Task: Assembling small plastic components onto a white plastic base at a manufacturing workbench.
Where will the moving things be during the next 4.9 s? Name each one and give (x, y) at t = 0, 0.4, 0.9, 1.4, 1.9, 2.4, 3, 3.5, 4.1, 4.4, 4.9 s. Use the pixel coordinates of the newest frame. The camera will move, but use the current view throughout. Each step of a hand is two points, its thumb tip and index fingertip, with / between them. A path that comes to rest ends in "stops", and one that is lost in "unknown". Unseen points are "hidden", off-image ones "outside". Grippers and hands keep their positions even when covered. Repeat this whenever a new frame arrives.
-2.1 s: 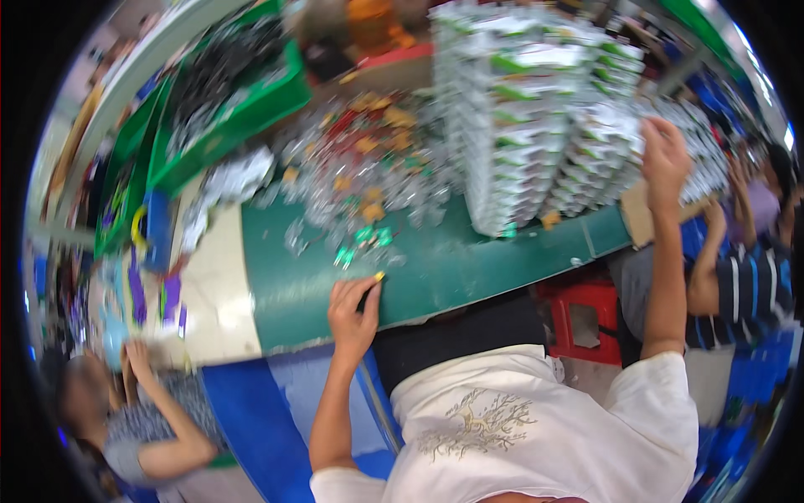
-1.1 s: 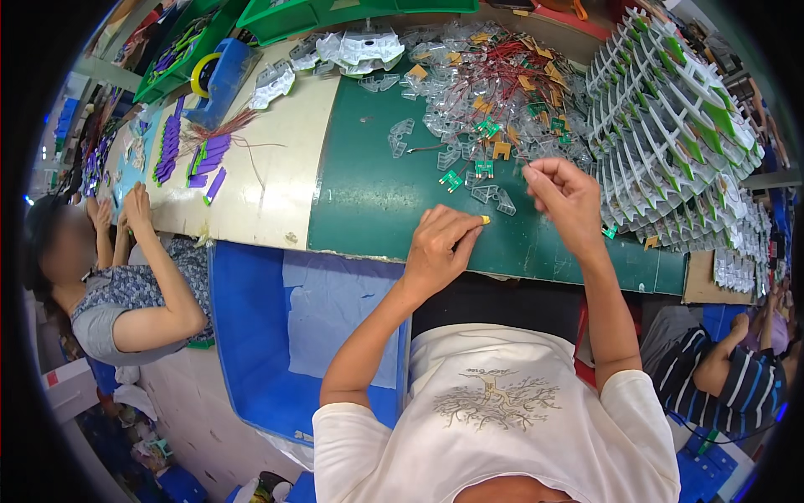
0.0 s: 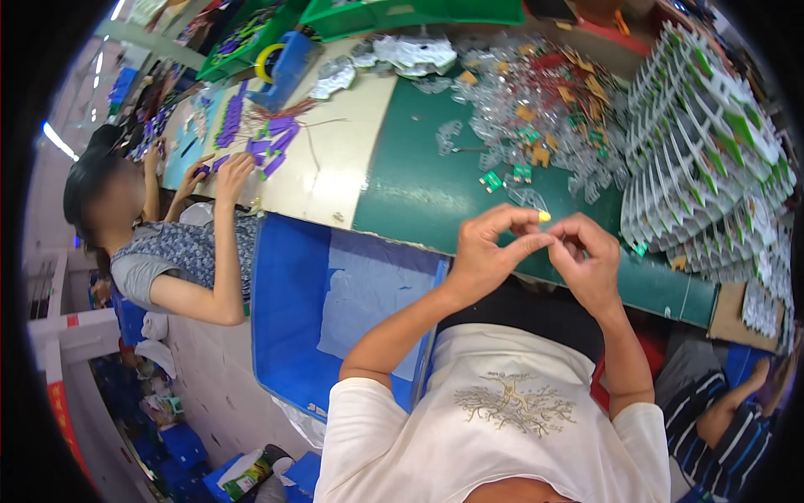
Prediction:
white plastic base: (417, 54) (417, 54) (421, 53) (519, 252) (515, 265) (535, 269) (538, 273) (544, 271) (549, 270) (547, 270) (541, 274)
small circuit board with wires: (550, 234) (538, 211) (560, 232) (552, 249) (522, 244) (539, 257) (544, 257) (557, 267) (543, 276) (531, 281) (537, 288)
clear plastic piece: (528, 199) (528, 199) (528, 199) (528, 199) (528, 199) (521, 199) (537, 242) hidden hidden hidden hidden
left hand: (540, 241)/(537, 221) (528, 208)/(533, 188) (420, 63)/(422, 54) (500, 282)/(507, 273) (525, 242)/(515, 226) (518, 229)/(516, 214) (519, 265)/(533, 254) (531, 263)/(552, 233) (532, 265)/(561, 232) (526, 262)/(558, 233) (519, 255)/(544, 234)
right hand: (550, 240)/(551, 236) (540, 222)/(539, 218) (564, 238)/(565, 237) (560, 257)/(561, 251) (536, 265)/(533, 256) (557, 273)/(548, 259) (552, 261)/(555, 252) (556, 278)/(563, 264) (554, 302)/(549, 292) (548, 307)/(543, 299) (570, 286)/(576, 276)

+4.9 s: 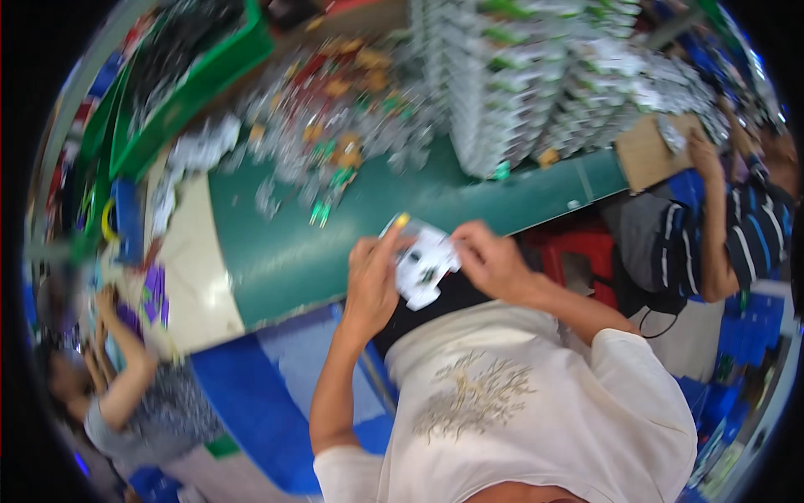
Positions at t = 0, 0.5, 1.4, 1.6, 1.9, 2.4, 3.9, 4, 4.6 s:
white plastic base: (423, 260) (669, 106) (648, 85) (643, 82) (643, 82) hidden hidden hidden hidden
left hand: (392, 257)/(400, 223) (379, 252)/(378, 235) (381, 255)/(382, 244) (380, 257)/(382, 245) (380, 260)/(385, 248) (392, 253)/(392, 244) (382, 237)/(375, 224) (382, 237)/(374, 224) (385, 254)/(382, 230)
right hand: (462, 250)/(460, 238) (704, 131)/(705, 123) (658, 96)/(661, 89) (658, 87)/(660, 83) (645, 90)/(646, 85) (557, 181)/(557, 171) (406, 232)/(399, 222) (404, 232)/(398, 222) (394, 248)/(384, 246)

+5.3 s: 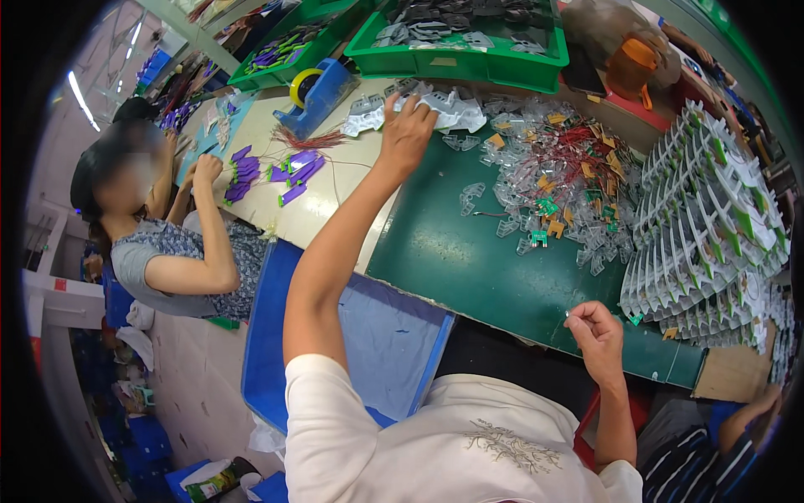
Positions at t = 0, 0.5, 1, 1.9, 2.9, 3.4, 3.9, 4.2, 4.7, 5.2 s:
white plastic base: (422, 108) (511, 310) (510, 314) (516, 322) (519, 322) (520, 322) (518, 320) (519, 324) (734, 331) hidden
small circuit board with wires: (568, 314) (537, 311) (519, 305) (520, 310) (533, 318) (549, 346) (507, 335) (500, 340) hidden hidden
clear plastic piece: (471, 197) (471, 197) (471, 197) (513, 294) hidden hidden hidden hidden hidden hidden
left hand: (424, 126)/(432, 119) (495, 340)/(505, 323) (479, 229)/(474, 216) (493, 314)/(506, 301) (509, 317)/(531, 291) (507, 315)/(538, 293) (509, 313)/(535, 288) (496, 309)/(520, 290) (520, 305)/(533, 292) (519, 313)/(529, 301)
right hand: (570, 320)/(570, 317) (543, 316)/(545, 309) (530, 321)/(525, 310) (536, 322)/(528, 308) (528, 336)/(539, 319) (559, 343)/(546, 332) (532, 352)/(527, 336) (544, 339)/(550, 328) (746, 367)/(751, 362) (777, 311)/(780, 303)

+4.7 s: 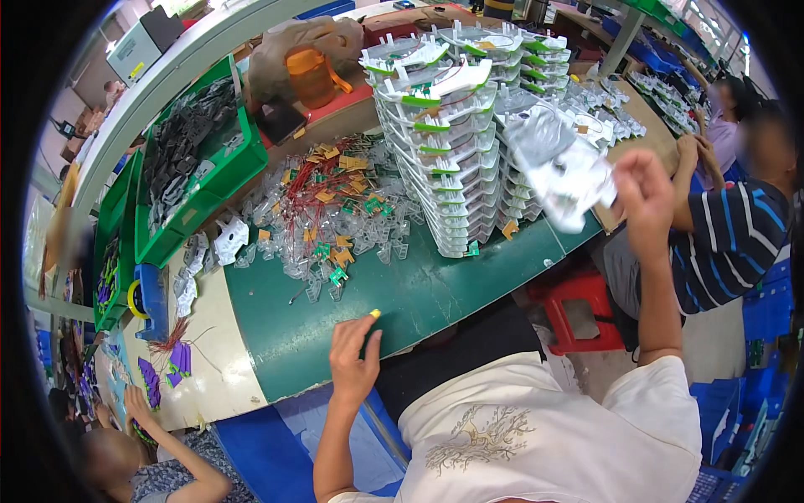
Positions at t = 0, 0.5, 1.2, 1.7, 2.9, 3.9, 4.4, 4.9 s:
white plastic base: (231, 239) (231, 239) (238, 230) (235, 246) (265, 345) (371, 339) (375, 337) (346, 349)
small circuit board with wires: hidden hidden hidden hidden hidden (358, 217) (342, 231) (359, 297)
gray plastic cover: hidden hidden (220, 253) (220, 253) (246, 312) (351, 322) (352, 322) (324, 331)
left hand: (375, 334)/(371, 318) (384, 338)/(381, 324) (290, 321)/(271, 308) (225, 258)/(210, 266) (277, 349)/(270, 332) (354, 338)/(351, 326) (362, 338)/(342, 314) (331, 334)/(324, 315)
right hand: (611, 173)/(612, 163) (599, 98)/(597, 89) (247, 218)/(250, 204) (259, 234)/(259, 224) (258, 313)/(249, 307) (365, 231)/(360, 222) (353, 237)/(351, 233) (369, 295)/(364, 293)

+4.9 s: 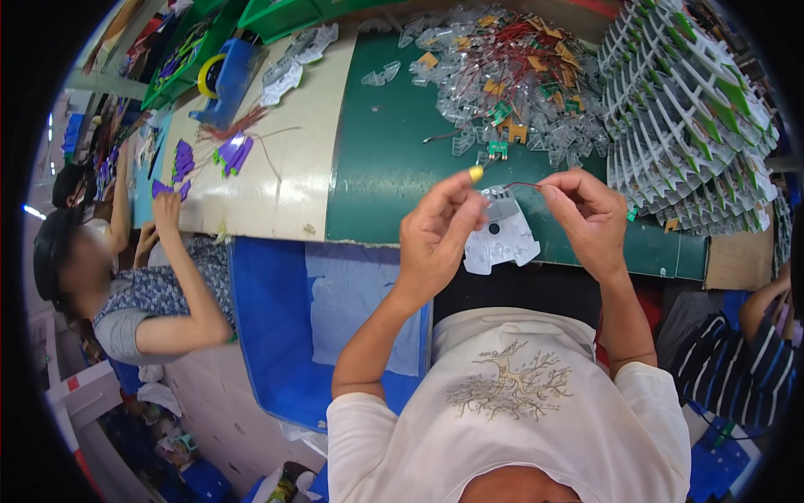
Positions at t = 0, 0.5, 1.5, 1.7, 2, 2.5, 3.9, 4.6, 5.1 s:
small circuit board with wires: (533, 186) (534, 196) (518, 217) (518, 220) (515, 224) (528, 223) (516, 219) (565, 197) (527, 238)
clear plastic piece: (381, 74) (381, 74) (381, 74) (381, 74) (381, 74) (394, 84) (489, 211) hidden hidden
left hand: (474, 204)/(474, 179) (496, 212)/(496, 200) (512, 226)/(505, 203) (514, 233)/(510, 206) (513, 231)/(524, 181) (394, 97)/(393, 86) (484, 229)/(488, 193) (483, 230)/(501, 193) (483, 228)/(515, 188)
right hand: (545, 191)/(541, 185) (558, 203)/(554, 192) (521, 226)/(516, 218) (522, 232)/(516, 222) (519, 227)/(514, 219) (522, 226)/(524, 221) (514, 238)/(516, 221) (520, 228)/(522, 225) (536, 240)/(523, 234)

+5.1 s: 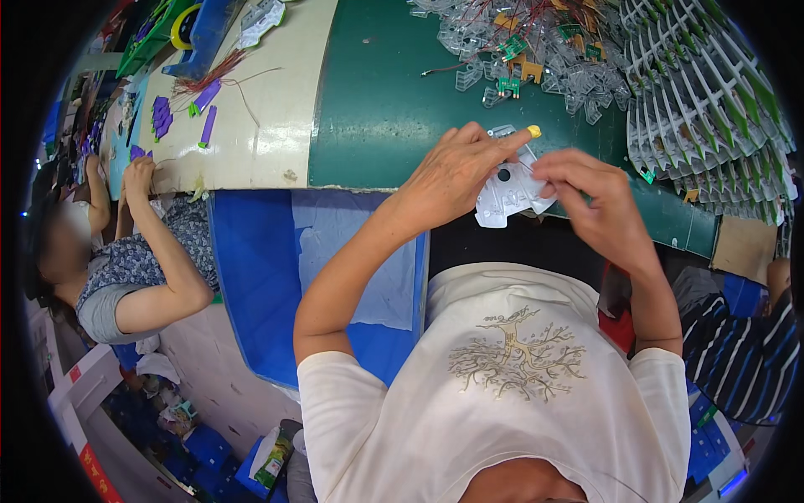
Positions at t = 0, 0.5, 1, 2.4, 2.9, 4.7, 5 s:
white plastic base: (509, 179) (505, 176) (534, 186) (716, 226) stops
white plastic base: (261, 20) (261, 20) (261, 20) (261, 20) (258, 30) (296, 103) (296, 103)
white plastic base: outside outside outside outside outside (360, 75) (360, 75)
small circuit board with wires: (540, 186) (496, 190) (492, 199) hidden hidden hidden hidden
gray plastic cover: (505, 137) (497, 136) (547, 144) hidden hidden hidden hidden
left hand: (488, 172)/(528, 129) (489, 169)/(521, 125) (474, 162)/(493, 135) (464, 117)/(472, 103) (316, 10)/(301, 1) (482, 136)/(478, 120) (492, 145)/(485, 128)
right hand: (551, 189)/(537, 181) (525, 208)/(518, 194) (542, 193)/(545, 182) (722, 250)/(726, 245) (632, 210)/(637, 192) (509, 135)/(511, 127) (509, 149)/(508, 140)

